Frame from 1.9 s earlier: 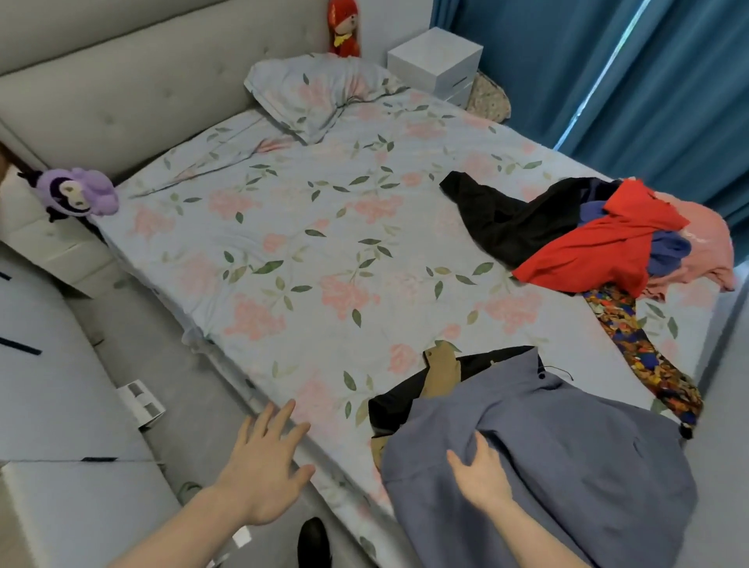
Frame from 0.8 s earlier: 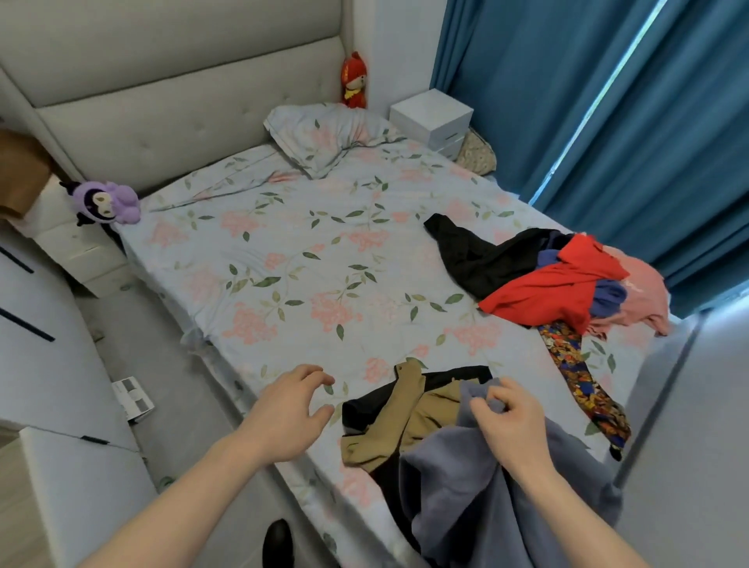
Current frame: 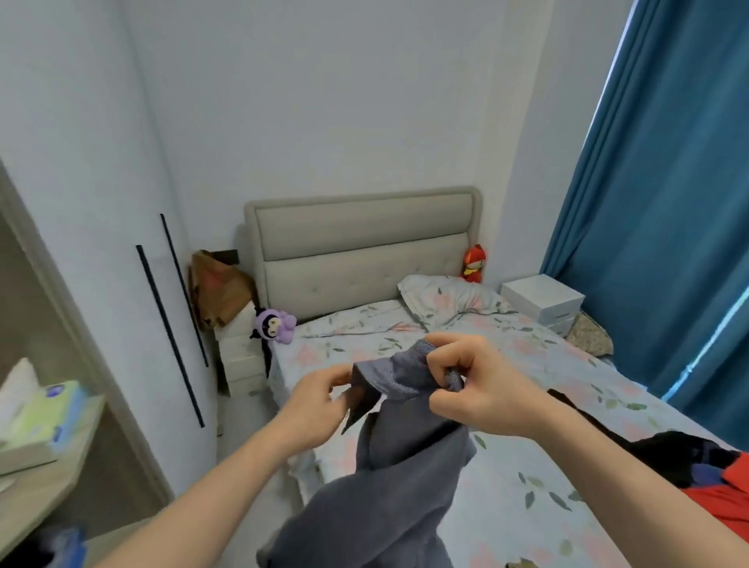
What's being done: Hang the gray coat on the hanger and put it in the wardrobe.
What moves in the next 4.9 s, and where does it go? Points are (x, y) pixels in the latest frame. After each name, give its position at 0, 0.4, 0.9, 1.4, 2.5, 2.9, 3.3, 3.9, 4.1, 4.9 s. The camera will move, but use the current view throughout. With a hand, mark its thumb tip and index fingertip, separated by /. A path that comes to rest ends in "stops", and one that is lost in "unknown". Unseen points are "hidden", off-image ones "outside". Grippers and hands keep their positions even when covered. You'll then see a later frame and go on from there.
gray coat: (392, 480) (327, 445) (302, 378) (244, 332) (193, 322) (192, 317) (191, 303) (209, 295) (216, 297) (212, 321)
wardrobe door with black handle: (140, 211) (140, 211) (140, 211) (140, 211) (135, 200) (140, 183) (178, 169) (206, 180) (208, 184) (206, 192)
left hand: (357, 387)/(371, 385) (276, 319)/(271, 330) (280, 298)/(258, 307) (219, 274)/(210, 288) (175, 266)/(174, 275) (171, 261)/(171, 268) (177, 248)/(177, 255) (203, 244)/(199, 249) (210, 246)/(208, 250) (200, 265)/(196, 270)
right hand: (445, 399)/(465, 388) (386, 354)/(387, 340) (354, 325)/(343, 318) (285, 297)/(276, 295) (150, 252)/(142, 248) (164, 256)/(165, 248) (207, 238)/(216, 236) (247, 227)/(248, 225) (249, 225)/(247, 221) (223, 245)/(213, 234)

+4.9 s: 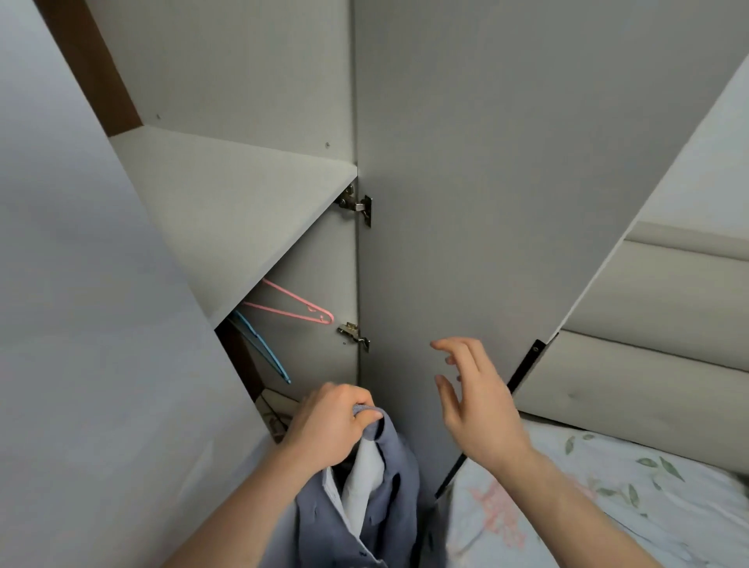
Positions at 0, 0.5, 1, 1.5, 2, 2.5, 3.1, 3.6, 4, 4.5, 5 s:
gray coat: (360, 498) (337, 492) (342, 480) (335, 505) outside outside outside outside hidden hidden hidden
pink hanger: (284, 303) (284, 303) (277, 302) (316, 270) (459, 444) outside hidden hidden hidden hidden hidden
left hand: (379, 408)/(367, 413) (351, 409)/(338, 420) (352, 413)/(336, 419) (361, 418)/(345, 436) (432, 448)/(426, 459) outside unknown
right hand: (445, 382)/(435, 348) (335, 327)/(337, 300) (308, 311)/(307, 321) (366, 311)/(363, 320) (520, 517)/(515, 539) outside outside outside unknown

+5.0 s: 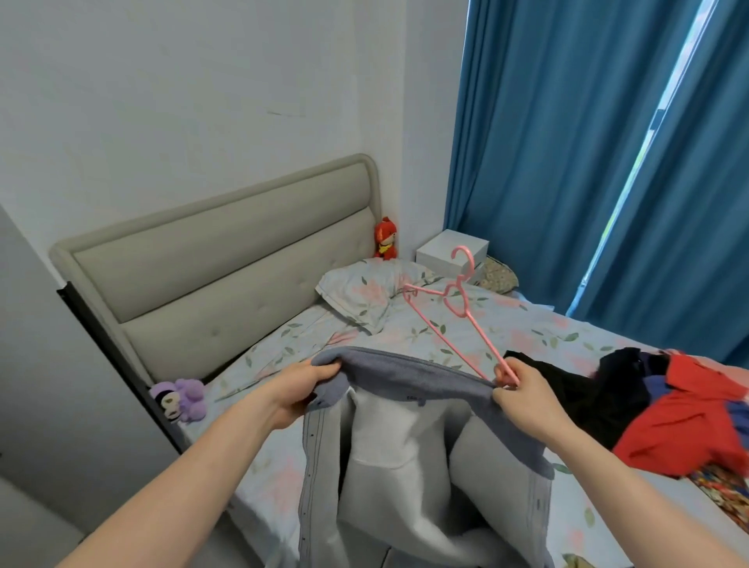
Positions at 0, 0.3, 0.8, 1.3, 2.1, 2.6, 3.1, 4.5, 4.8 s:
gray coat: (421, 463) (403, 455) (364, 452) (361, 444) (383, 432) (405, 442) (403, 440) (404, 326) (384, 327)
pink hanger: (454, 314) (421, 322) (423, 341) (422, 349) (398, 372) (441, 381) (438, 370) (373, 227) (373, 186)
left hand: (334, 364)/(341, 369) (328, 339)/(335, 348) (306, 321)/(310, 331) (308, 297)/(314, 301) (382, 306)/(404, 306) (427, 402)/(434, 364) (409, 347)/(391, 348) (322, 218)/(301, 228) (333, 200)/(314, 217)
right hand: (503, 400)/(503, 392) (469, 380)/(487, 390) (501, 366)/(512, 406) (495, 382)/(513, 415) (452, 412)/(440, 419) (445, 404)/(472, 439) (460, 391)/(484, 426) (508, 126)/(502, 136) (429, 246)/(423, 247)

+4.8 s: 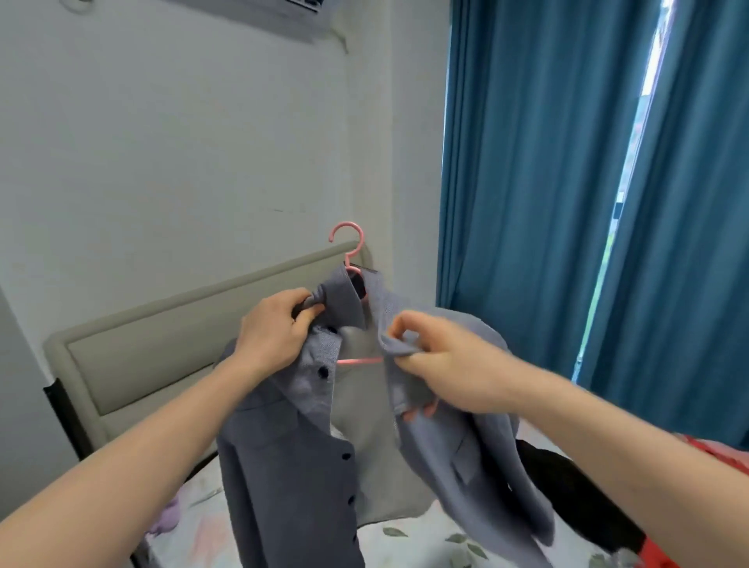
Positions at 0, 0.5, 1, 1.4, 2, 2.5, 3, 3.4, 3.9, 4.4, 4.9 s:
gray coat: (363, 433) (387, 467) (372, 447) (368, 450) (375, 461) (350, 466) (283, 515) (188, 548) (96, 520) (33, 510) outside
pink hanger: (355, 293) (390, 280) (380, 312) (366, 313) (331, 315) (303, 311) (211, 401) (140, 412) (27, 415) outside outside
left hand: (318, 305)/(300, 322) (348, 313)/(334, 318) (330, 315)/(318, 321) (329, 325)/(319, 336) (366, 406)/(336, 380) (286, 362)/(286, 364) (211, 436)/(206, 437) (125, 465)/(115, 474) outside outside outside
right hand: (400, 356)/(395, 358) (360, 415)/(358, 402) (436, 357)/(459, 372) (425, 359)/(434, 373) (397, 359)/(406, 375) (374, 371)/(383, 393) (299, 428)/(327, 443) (226, 450)/(260, 457) (116, 446)/(151, 449) (54, 439)/(88, 436) (3, 454)/(32, 453)

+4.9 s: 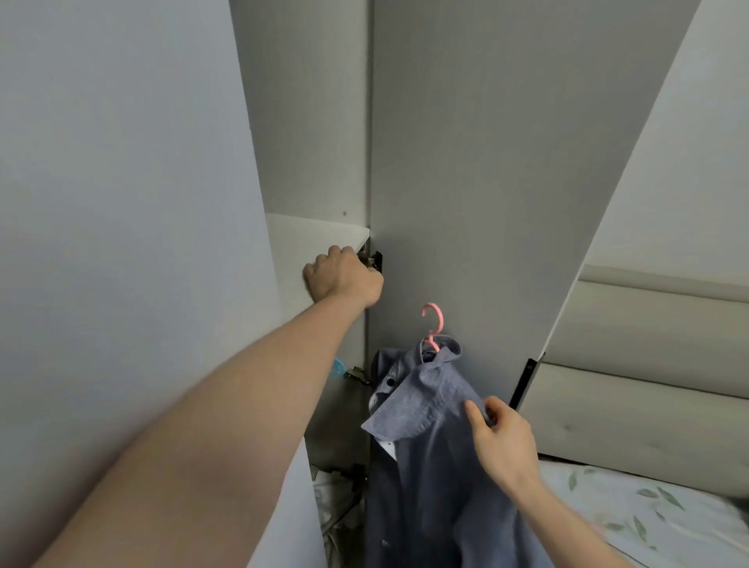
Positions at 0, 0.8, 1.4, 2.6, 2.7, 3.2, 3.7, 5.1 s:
gray coat: (433, 468) (420, 392) (419, 400) (374, 379) (375, 382) (365, 383) (353, 403) (353, 403)
pink hanger: (433, 342) (350, 309) (361, 317) hidden hidden hidden hidden hidden
blue hanger: (339, 368) (339, 368) (339, 368) (339, 368) (339, 368) (339, 368) (308, 348) (421, 407)
left hand: (364, 268)/(348, 263) (339, 250)/(324, 244) (340, 250)/(326, 243) (333, 246)/(325, 243) (333, 246)/(325, 243) (334, 246)/(325, 242) (333, 246)/(326, 241) (383, 302)/(351, 272)
right hand: (471, 405)/(493, 433) (393, 344)/(409, 358) (404, 354)/(421, 369) (332, 323)/(339, 333) (330, 325)/(336, 335) (340, 338)/(331, 335) (313, 353)/(310, 364) (463, 429)/(464, 454)

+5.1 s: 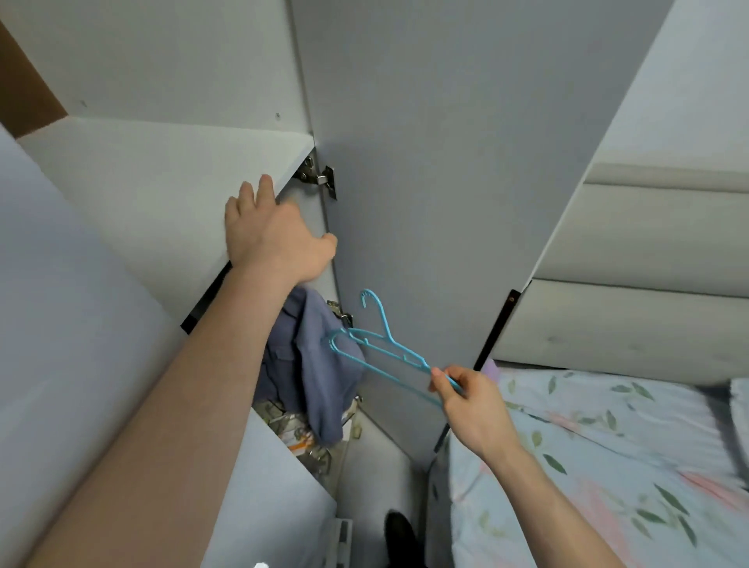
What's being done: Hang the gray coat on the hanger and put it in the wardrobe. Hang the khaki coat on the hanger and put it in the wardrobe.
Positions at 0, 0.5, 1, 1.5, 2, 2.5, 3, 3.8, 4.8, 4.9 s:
blue hanger: (386, 351) (521, 552) outside hidden hidden hidden hidden hidden hidden hidden
left hand: (329, 233)/(286, 196) (450, 382)/(459, 356) outside unknown
right hand: (435, 370)/(436, 396) (568, 565)/outside outside unknown

